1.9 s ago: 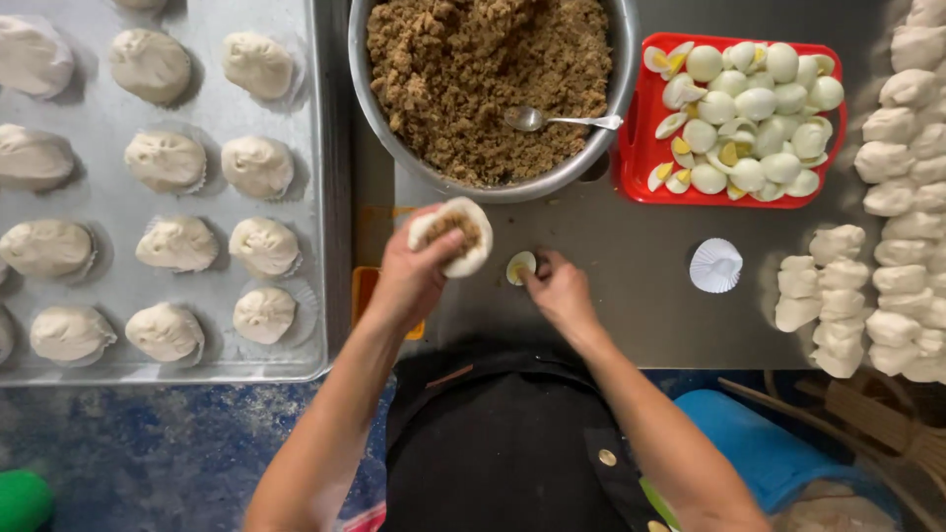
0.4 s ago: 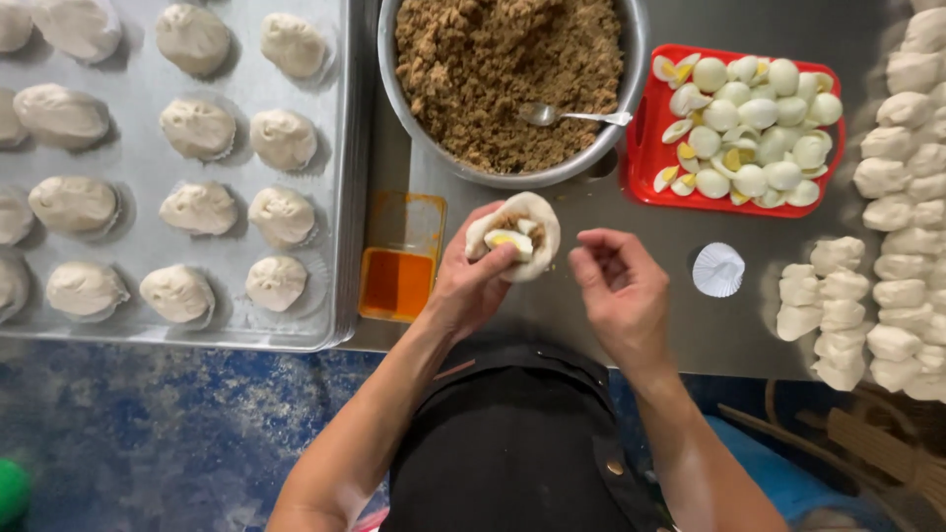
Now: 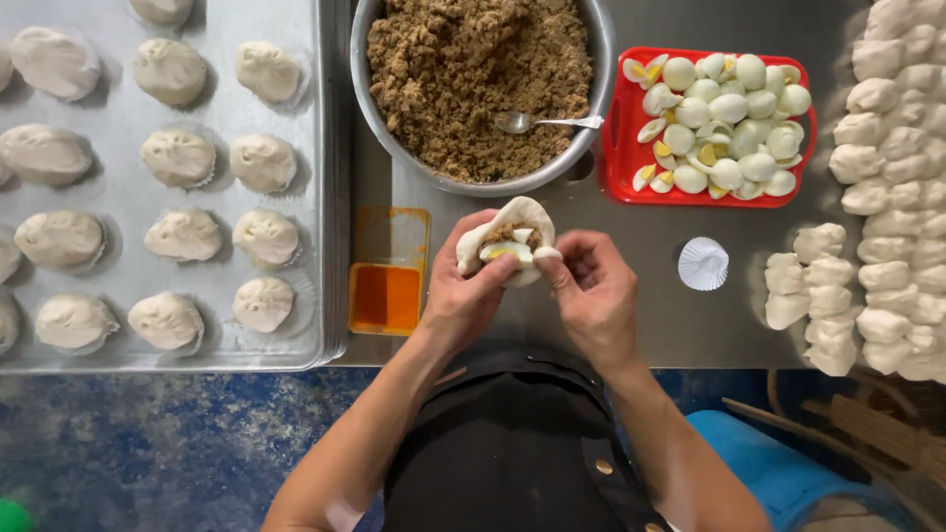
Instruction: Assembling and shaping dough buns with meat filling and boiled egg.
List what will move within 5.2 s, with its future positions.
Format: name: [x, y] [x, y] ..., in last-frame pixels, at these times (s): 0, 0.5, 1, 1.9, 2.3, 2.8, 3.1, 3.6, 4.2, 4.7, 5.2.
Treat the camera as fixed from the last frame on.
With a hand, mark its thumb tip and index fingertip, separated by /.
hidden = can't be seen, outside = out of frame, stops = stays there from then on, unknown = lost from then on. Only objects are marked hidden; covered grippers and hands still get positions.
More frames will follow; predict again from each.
filled dough bun: [507, 242] [525, 267] [520, 284] [511, 285] [511, 263] [518, 255] [499, 280] [519, 304] [510, 269] [535, 275] [652, 306]
left hand: [508, 257]/[502, 213] [529, 276]/[533, 235] [516, 298]/[541, 242] [510, 286]/[518, 234] [500, 265]/[508, 230] [488, 259]/[505, 228] [450, 285]/[480, 224] [471, 287]/[525, 252] [468, 235]/[512, 232] [497, 236]/[535, 247] [612, 255]/[604, 251]
right hand: [542, 257]/[551, 247] [560, 281]/[568, 239] [545, 286]/[545, 269] [530, 299]/[528, 274] [527, 288]/[530, 249] [522, 273]/[529, 250] [520, 278]/[517, 258] [534, 300]/[533, 274] [526, 269]/[531, 243] [540, 279]/[542, 261] [625, 308]/[627, 297]

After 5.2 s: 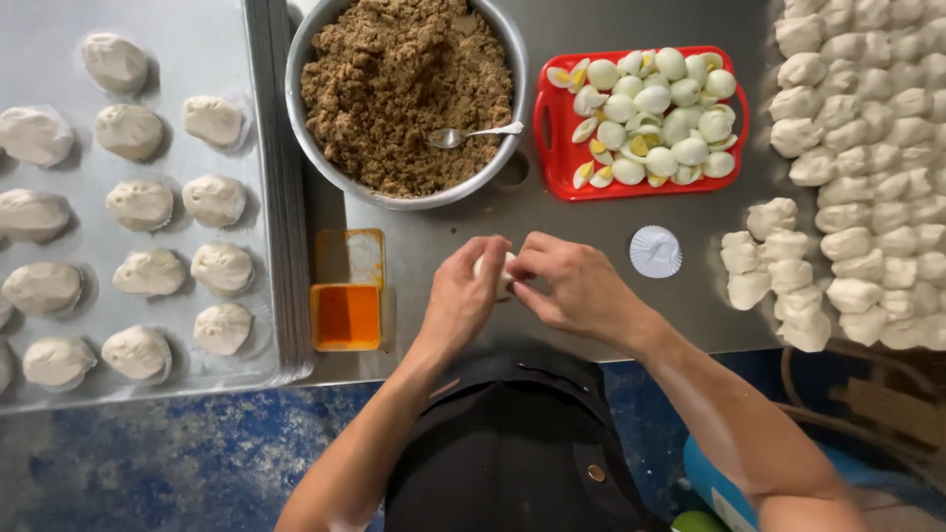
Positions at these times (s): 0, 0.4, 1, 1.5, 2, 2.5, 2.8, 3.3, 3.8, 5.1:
filled dough bun: [500, 273] [561, 290] [650, 242] [641, 281] stops
white dough bun: [748, 288] [748, 288] [748, 288] [748, 288] [758, 286] [749, 289] [772, 339] [732, 258] [551, 280] [366, 235]
metal spoon: [470, 133] [470, 133] [470, 133] [470, 133] [470, 133] [470, 133] [470, 133] [470, 133] [470, 133] [440, 154]
stack of white paper liners: [655, 251] [655, 251] [655, 251] [608, 231] stops
left hand: [492, 238]/[506, 239] [554, 235]/[593, 272] [614, 247]/[603, 261] [593, 217]/[613, 225] [573, 246]/[560, 242] [747, 271]/[764, 257] [764, 242]/[761, 227] [727, 157]/[791, 146] [512, 180]/[557, 164] [347, 227]/[354, 216]
right hand: [518, 287]/[518, 277] [592, 304]/[589, 272] [673, 263]/[681, 233] [663, 292]/[678, 251] [760, 285]/[785, 274] [758, 304]/[772, 294] [819, 330]/[810, 321] [861, 186]/[877, 112] [598, 265]/[604, 245] [428, 153]/[424, 157]

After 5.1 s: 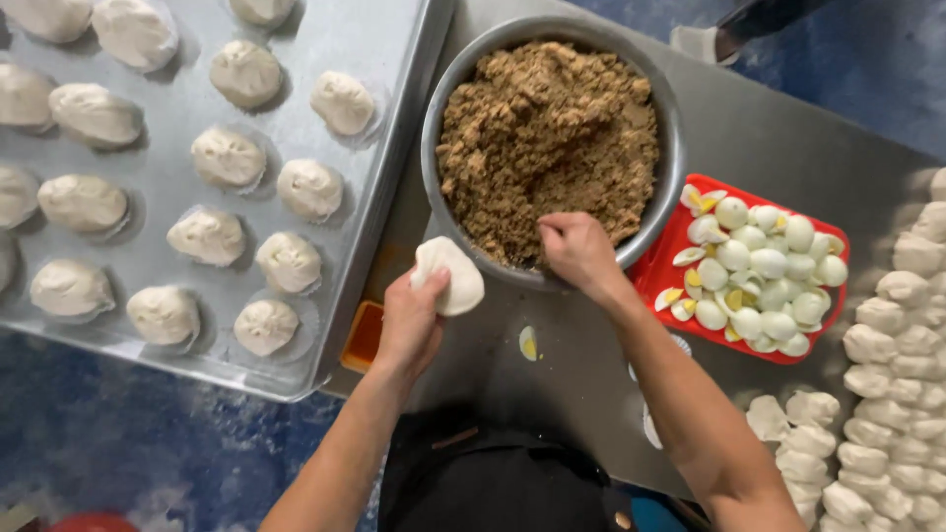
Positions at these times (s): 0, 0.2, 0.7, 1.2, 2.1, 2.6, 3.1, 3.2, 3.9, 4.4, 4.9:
white dough bun: [448, 276] [450, 288] [518, 224] [468, 262] [546, 247] [539, 262] [534, 280] [521, 274] [476, 338] [530, 349] [541, 377]
metal spoon: [552, 229] [548, 233] [530, 227] [539, 209] [588, 264] [598, 264] [603, 242] stops
boiled egg wedge: [529, 343] [529, 343] [529, 343] [529, 343] [529, 343] [529, 343] [529, 343] [529, 343] [528, 314] [523, 325] [522, 331]
left hand: [445, 275]/[451, 261] [447, 279]/[455, 263] [496, 203]/[518, 195] [461, 235]/[470, 222] [541, 233]/[539, 215] [538, 245]/[534, 225] [510, 251]/[523, 235] [505, 258]/[513, 239] [474, 317]/[478, 306] [531, 340]/[531, 312] [534, 361]/[540, 317]
right hand: [548, 231]/[538, 227] [553, 234]/[548, 234] [560, 274]/[556, 240] [557, 221]/[545, 216] [593, 309]/[597, 272] [594, 312]/[598, 277] [620, 286]/[640, 246] [626, 294]/[642, 262] [535, 325]/[542, 313] [543, 370]/[548, 352] [577, 370]/[579, 359]

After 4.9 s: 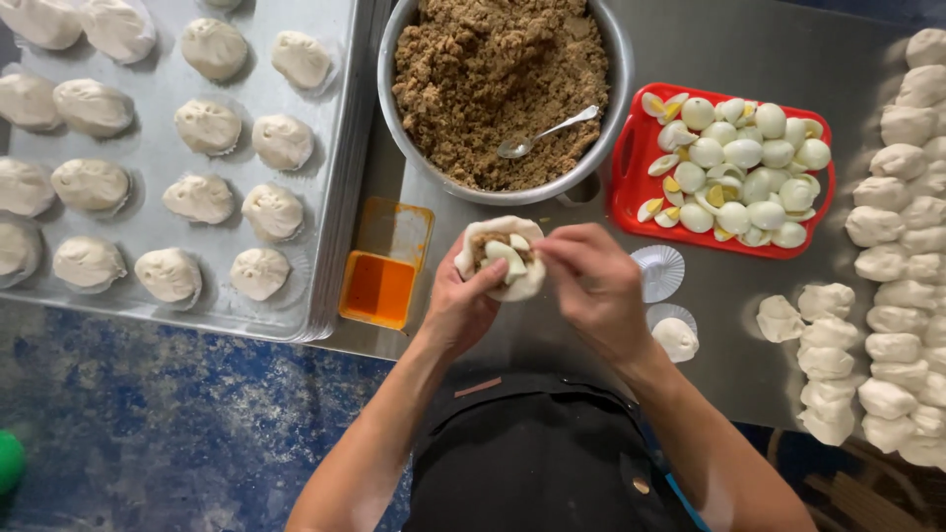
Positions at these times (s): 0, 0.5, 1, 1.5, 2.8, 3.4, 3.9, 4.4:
white dough bun: [503, 257] [518, 248] [538, 276] [537, 284] [547, 256] [554, 286] [539, 290] [536, 263]
boiled egg wedge: [504, 259] [525, 252] hidden hidden hidden hidden hidden hidden
left hand: [507, 264]/[509, 228] [515, 258]/[508, 213] [538, 275]/[548, 242] [532, 271]/[561, 255] [532, 263]/[549, 225] [513, 286]/[555, 242] [509, 248]/[568, 254] [503, 223]/[549, 239]
right hand: [544, 258]/[542, 247] [557, 262]/[562, 248] [568, 286]/[566, 249] [556, 290]/[561, 263] [557, 276]/[565, 253] [576, 302]/[587, 256] [557, 306]/[558, 280] [558, 275]/[562, 257]

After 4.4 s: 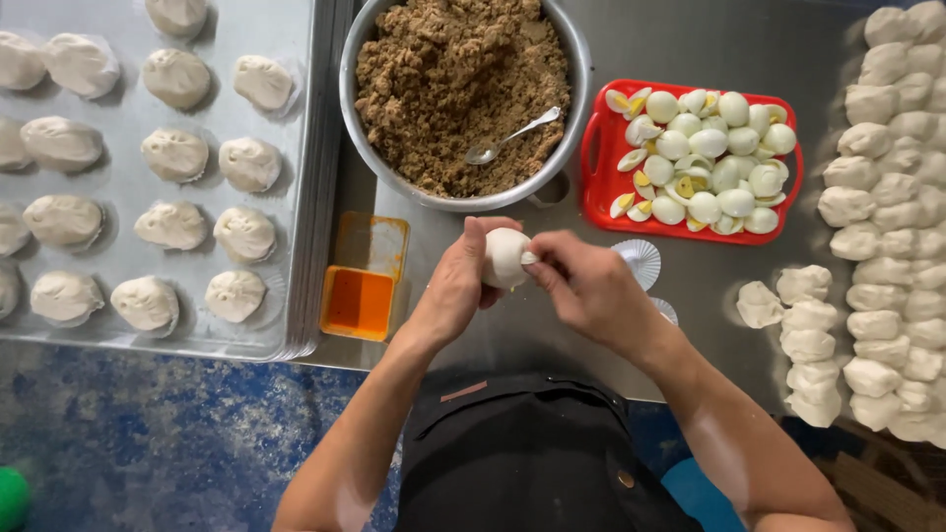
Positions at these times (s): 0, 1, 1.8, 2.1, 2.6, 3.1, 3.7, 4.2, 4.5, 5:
filled dough bun: [664, 323] [664, 323] [664, 323] [664, 323] [667, 326] [528, 263] [236, 22] [249, 26] stops
white dough bun: [507, 257] [514, 280] [610, 253] [603, 284] [764, 338] [642, 276] outside outside hidden hidden
white dough piece: [760, 304] [760, 304] [760, 304] [760, 304] [760, 304] [760, 304] [760, 304] [760, 304] [760, 304] [696, 314]
white paper liner: [665, 312] [665, 312] [665, 312] [665, 312] [672, 321] [526, 272] [226, 19] hidden hidden hidden
white paper liner: hidden hidden hidden [608, 288] [769, 339] [633, 282] outside outside hidden hidden
stack of white paper liners: [634, 265] [634, 265] [634, 265] [606, 251] [623, 278] stops
left hand: [468, 220]/[521, 232] [493, 221]/[547, 267] [566, 270]/[562, 278] [558, 238]/[592, 249] [667, 371]/[665, 352] [537, 268]/[546, 276] [278, 47]/[267, 26] [297, 44]/[269, 1] [507, 214]/[519, 178] [599, 234]/[631, 231]
right hand: [529, 267]/[531, 249] [528, 298]/[520, 253] [605, 267]/[611, 234] [589, 293]/[595, 261] [761, 336]/[775, 319] [649, 274]/[652, 250] outside [430, 136]/[432, 120] [737, 279]/[749, 278] [729, 310]/[718, 304]

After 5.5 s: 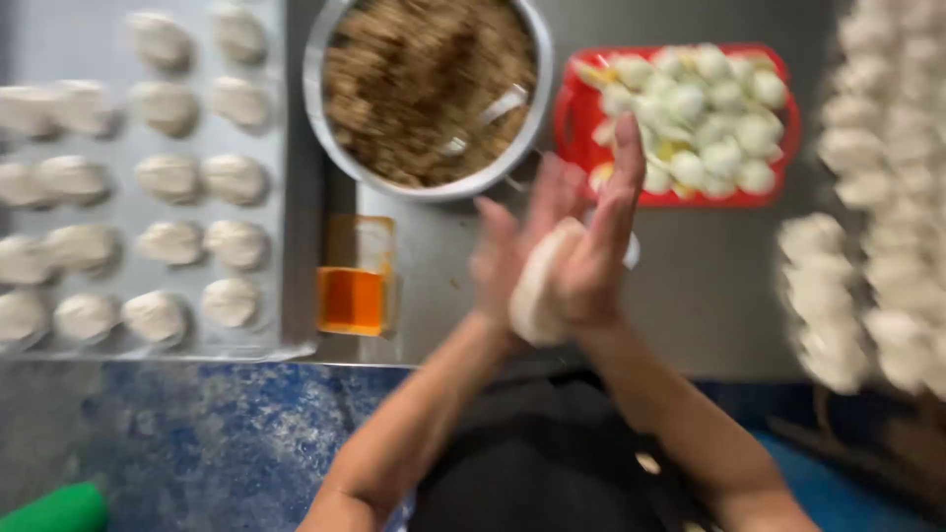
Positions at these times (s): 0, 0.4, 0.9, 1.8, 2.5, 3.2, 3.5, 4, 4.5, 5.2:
white dough piece: [544, 281] [498, 272] [480, 297] [402, 274] [446, 226] [427, 201] [414, 237] [450, 188] [441, 196] [465, 223]
metal spoon: [480, 123] [480, 123] [480, 123] hidden [464, 182] [480, 165] [475, 171] [465, 180] [482, 169] [488, 159]
left hand: [487, 207]/[565, 175] [481, 176]/[561, 174] [483, 313]/[486, 308] [398, 270]/[401, 257] [408, 208]/[438, 194] [406, 183]/[420, 174] [388, 217]/[403, 206] [435, 170]/[444, 162] [445, 183]/[438, 167] [470, 211]/[466, 198]
right hand: [548, 211]/[595, 147] [523, 254]/[548, 190] [546, 187]/[543, 182] [477, 161]/[490, 169] [474, 188]/[473, 186] [500, 187]/[498, 173] [495, 199]/[492, 197] [483, 197]/[477, 184] [512, 192]/[507, 179] [598, 200]/[614, 191]

